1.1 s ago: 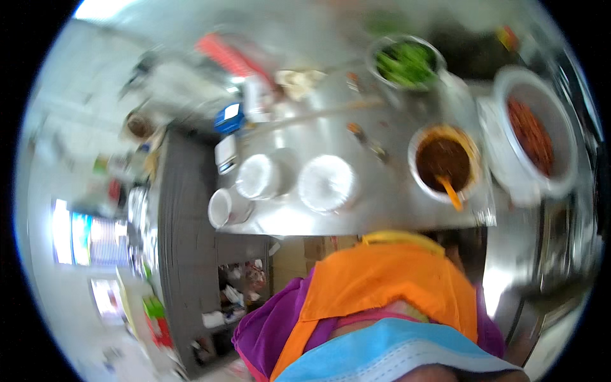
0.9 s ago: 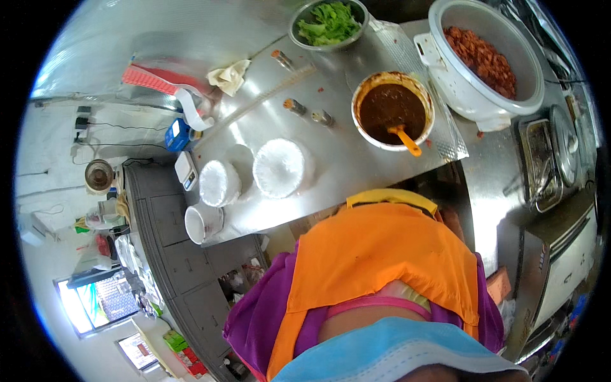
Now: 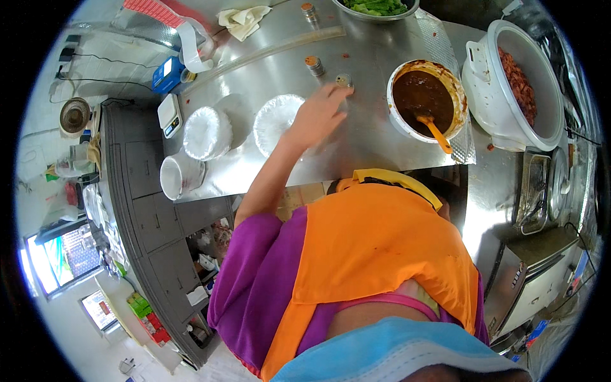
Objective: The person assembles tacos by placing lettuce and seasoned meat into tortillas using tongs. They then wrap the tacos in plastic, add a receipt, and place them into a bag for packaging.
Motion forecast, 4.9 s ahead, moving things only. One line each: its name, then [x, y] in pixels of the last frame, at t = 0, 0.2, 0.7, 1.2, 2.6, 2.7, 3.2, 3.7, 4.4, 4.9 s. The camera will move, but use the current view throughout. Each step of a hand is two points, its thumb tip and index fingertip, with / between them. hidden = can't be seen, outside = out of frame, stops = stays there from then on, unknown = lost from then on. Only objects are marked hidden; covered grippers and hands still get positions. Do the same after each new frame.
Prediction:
white bowl covered in clear plastic: [279, 124] [279, 124] [279, 124] [279, 124] [284, 128] [287, 131] [285, 146] [288, 148] [292, 148] [293, 112]
seasoning shaker with gray-green top: [344, 84] [346, 86] [327, 51] stops
seasoning shaker with orange top: [314, 67] [314, 67] [314, 67] [308, 51] stops
left hand: [342, 115]/[348, 95] [343, 92]/[351, 72] [329, 56]/[329, 37] [310, 58]/[308, 48] [266, 128]/[261, 113] [266, 127]/[265, 112] [275, 144]/[273, 136] [297, 157]/[269, 130] [302, 154]/[284, 132] [294, 131]/[292, 118]
right hand: [433, 195]/[430, 201] [433, 194]/[430, 199] [428, 204]/[425, 209] [426, 209]/[422, 213] [402, 206]/[403, 204] [400, 206]/[400, 202] [328, 173]/[333, 102] [338, 157]/[331, 153] [338, 160]/[332, 156] [329, 140]/[350, 107]

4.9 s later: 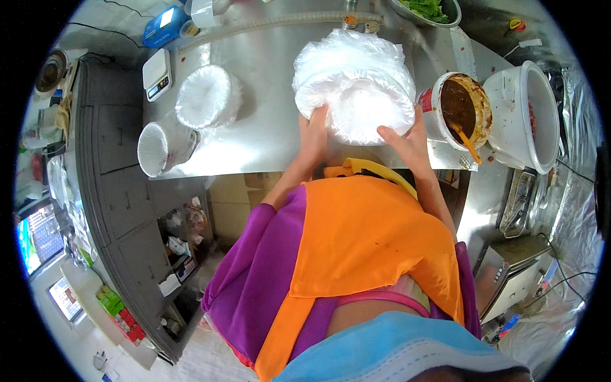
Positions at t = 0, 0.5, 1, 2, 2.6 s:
white bowl covered in clear plastic: [354, 91] [356, 87] [349, 91] [309, 115] [309, 115]
left hand: [330, 110]/[324, 96] [337, 118]/[336, 99] [334, 116]/[329, 106] [355, 135]/[364, 124] [386, 159]/[393, 154]
right hand: [380, 129]/[398, 100] [385, 115]/[386, 96] [372, 115]/[372, 107] [401, 188]/[407, 175] [379, 220]/[374, 221]

